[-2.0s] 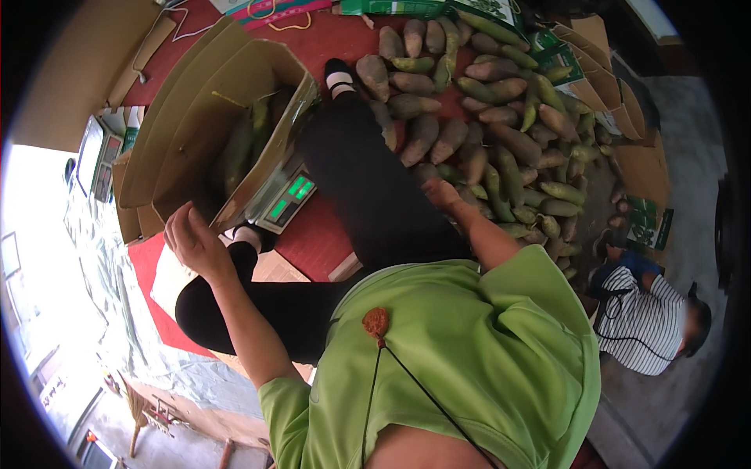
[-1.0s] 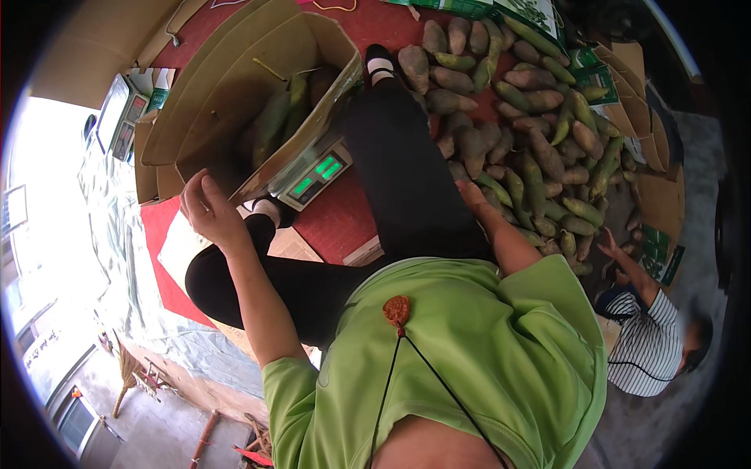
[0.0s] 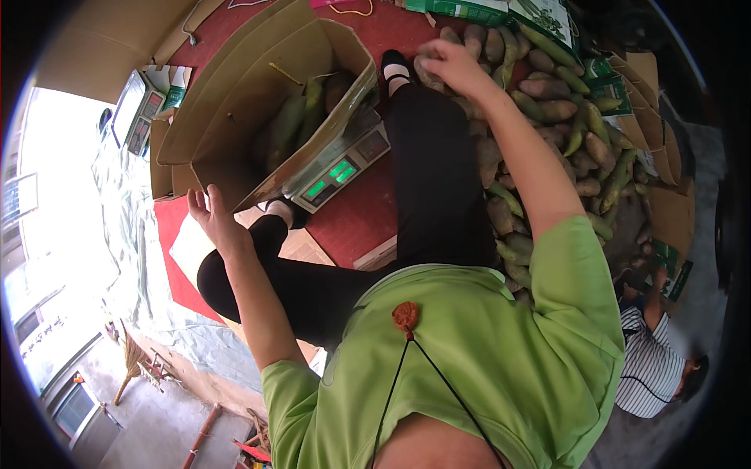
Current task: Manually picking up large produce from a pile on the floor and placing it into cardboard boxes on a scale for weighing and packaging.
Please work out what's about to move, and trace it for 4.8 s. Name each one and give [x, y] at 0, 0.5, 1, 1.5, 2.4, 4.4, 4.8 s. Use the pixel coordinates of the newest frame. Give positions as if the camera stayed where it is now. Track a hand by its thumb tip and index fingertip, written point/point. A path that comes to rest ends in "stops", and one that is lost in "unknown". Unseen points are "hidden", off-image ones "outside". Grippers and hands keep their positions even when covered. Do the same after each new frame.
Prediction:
open cardboard produce box with yellow handles: [270, 111] [272, 105] [269, 104] [273, 109] [269, 107] [287, 330] [284, 332]
left hand: [207, 185]/[192, 189] [195, 189]/[183, 189] [218, 185]/[209, 194] [220, 179]/[210, 195] [220, 182]/[217, 201] [213, 371]/[210, 376] [177, 355]/[171, 356]
right hand: [422, 61]/[418, 49] [348, 44]/[356, 32] [352, 52]/[361, 40] [345, 49]/[360, 34] [349, 45]/[366, 39] [208, 305]/[211, 297] [223, 173]/[223, 164]

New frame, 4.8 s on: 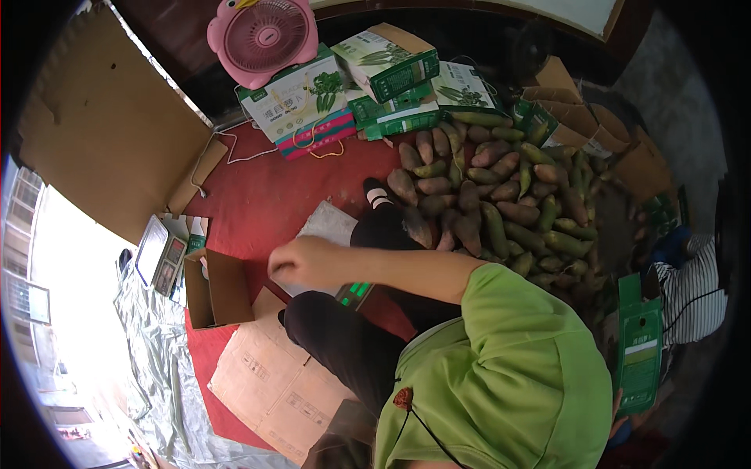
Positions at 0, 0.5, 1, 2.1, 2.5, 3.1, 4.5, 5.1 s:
green and white radish gift box: [640, 346] [640, 346] [640, 346] [485, 140] [486, 138] [476, 132] [294, 240] [286, 241]
left hand: [234, 466]/[227, 468] [250, 331]/[255, 327] [285, 293]/[283, 286] [281, 289]/[279, 285] [285, 292]/[281, 287] [284, 292]/[280, 286] [291, 306]/[294, 294] [281, 280]/[281, 272]
right hand: [279, 277]/[276, 273] [415, 217]/[415, 217] [447, 248]/[449, 244] [526, 167]/[522, 170] [512, 167]/[515, 168] [514, 182]/[522, 173] [387, 181]/[377, 173] [321, 221]/[306, 211]

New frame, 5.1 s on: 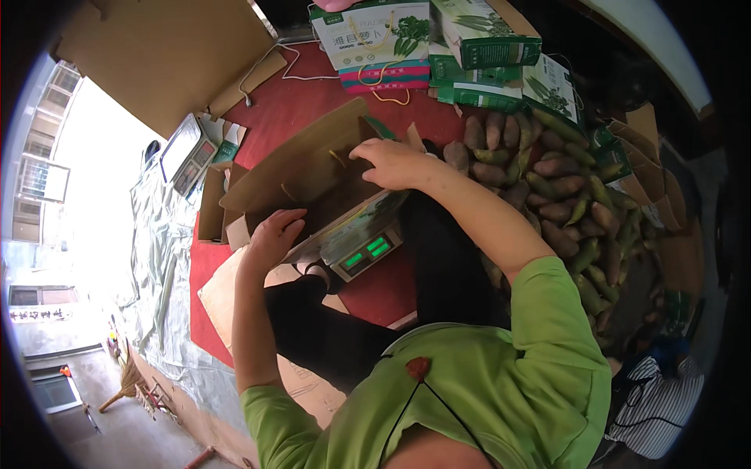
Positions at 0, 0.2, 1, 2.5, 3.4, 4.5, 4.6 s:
green and white radish gift box: [317, 193] [313, 191] [322, 191] [339, 179] stops
left hand: [301, 223]/[305, 212] [290, 241]/[290, 231] [281, 262]/[265, 236] [332, 261]/[336, 214] [336, 262]/[333, 217] [332, 261]/[335, 220] [335, 259]/[339, 219]
right hand: [365, 175]/[352, 157] [380, 167]/[370, 136] [398, 170]/[395, 132] [506, 287]/[506, 283] [519, 300]/[515, 278] [305, 225]/[301, 202] [313, 217]/[310, 197]

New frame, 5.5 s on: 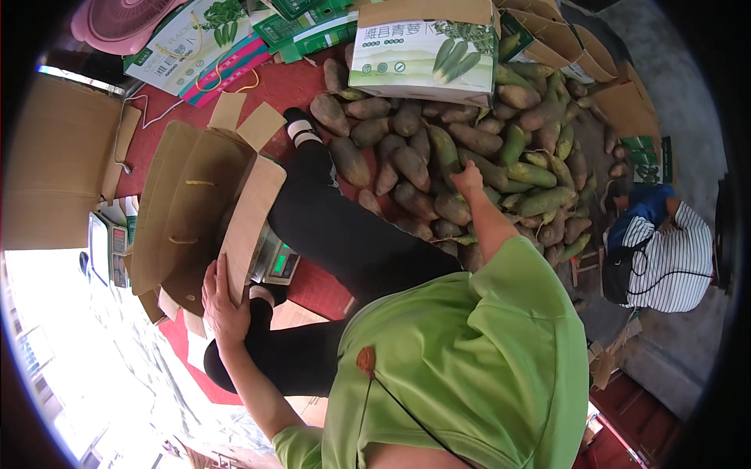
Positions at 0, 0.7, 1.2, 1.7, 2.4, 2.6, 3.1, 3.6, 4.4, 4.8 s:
long curved green radish: [444, 152] [438, 145] [426, 145] [217, 154] [228, 199] stops
plump brown radish: hidden hidden hidden hidden hidden [441, 154] [441, 154] [427, 144] [319, 103] [147, 237]
right hand: [450, 175]/[467, 162] [439, 174]/[458, 160] [431, 171]/[442, 156] [264, 153]/[236, 118] [283, 130]/[274, 110] [402, 128]/[402, 116] [431, 183]/[441, 163] [404, 172]/[416, 143] [329, 125]/[328, 74] [184, 228]/[148, 204]

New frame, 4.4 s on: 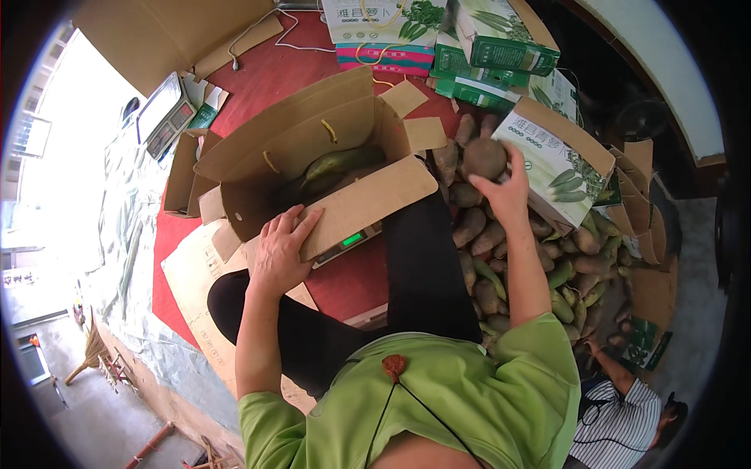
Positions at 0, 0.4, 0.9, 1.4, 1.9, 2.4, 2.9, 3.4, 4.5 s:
plump brown radish: [485, 158] [305, 143] hidden hidden hidden hidden hidden hidden hidden
oval brown radish: [487, 295] [487, 295] [487, 295] [487, 295] [487, 295] [489, 271] [496, 211] [385, 123] hidden
right hand: [475, 177]/[500, 141] [319, 162]/[308, 114] [288, 194]/[279, 155] [501, 207]/[507, 198] [477, 295]/[491, 271] [480, 291]/[487, 276] [489, 233]/[514, 209] [410, 149]/[441, 89] [494, 276]/[504, 264]

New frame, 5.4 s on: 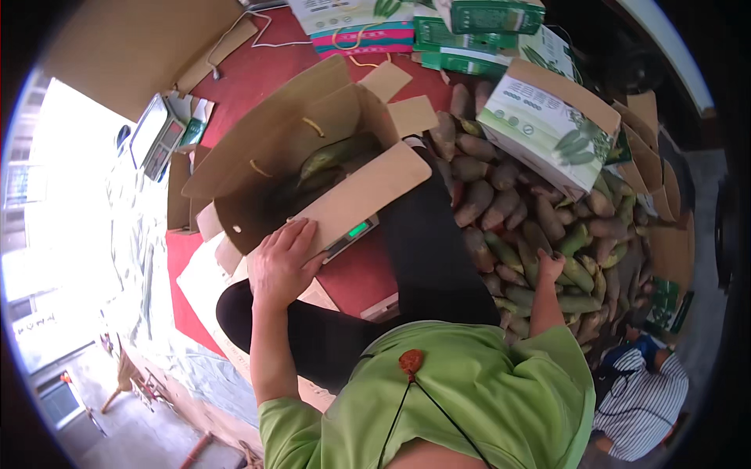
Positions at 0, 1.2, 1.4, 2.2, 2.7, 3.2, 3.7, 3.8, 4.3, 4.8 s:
long dusty green radish: [537, 240] [298, 162] [314, 185] [314, 185] [314, 185] [314, 185] [314, 185] [314, 185] [314, 185] hidden
large thick green radish: [577, 305] [577, 305] [577, 305] [577, 305] [577, 305] [572, 300] [576, 258] [577, 238] [394, 103] [338, 156]
left hand: [319, 255]/[309, 223] [316, 251]/[308, 224] [310, 250]/[305, 222] [298, 248]/[297, 222] [299, 249]/[296, 223] [310, 255]/[305, 226] [319, 254]/[311, 224] [320, 253]/[313, 224] [318, 254]/[310, 224] [311, 248]/[307, 224]
right hand: [542, 249]/[556, 251] [329, 160]/[331, 121] [351, 150]/[357, 109] [488, 281]/[490, 277] [554, 295]/[555, 313] [567, 286]/[556, 289] [554, 261]/[558, 262] [554, 248]/[565, 244] [446, 148]/[444, 92] [382, 122]/[379, 81]

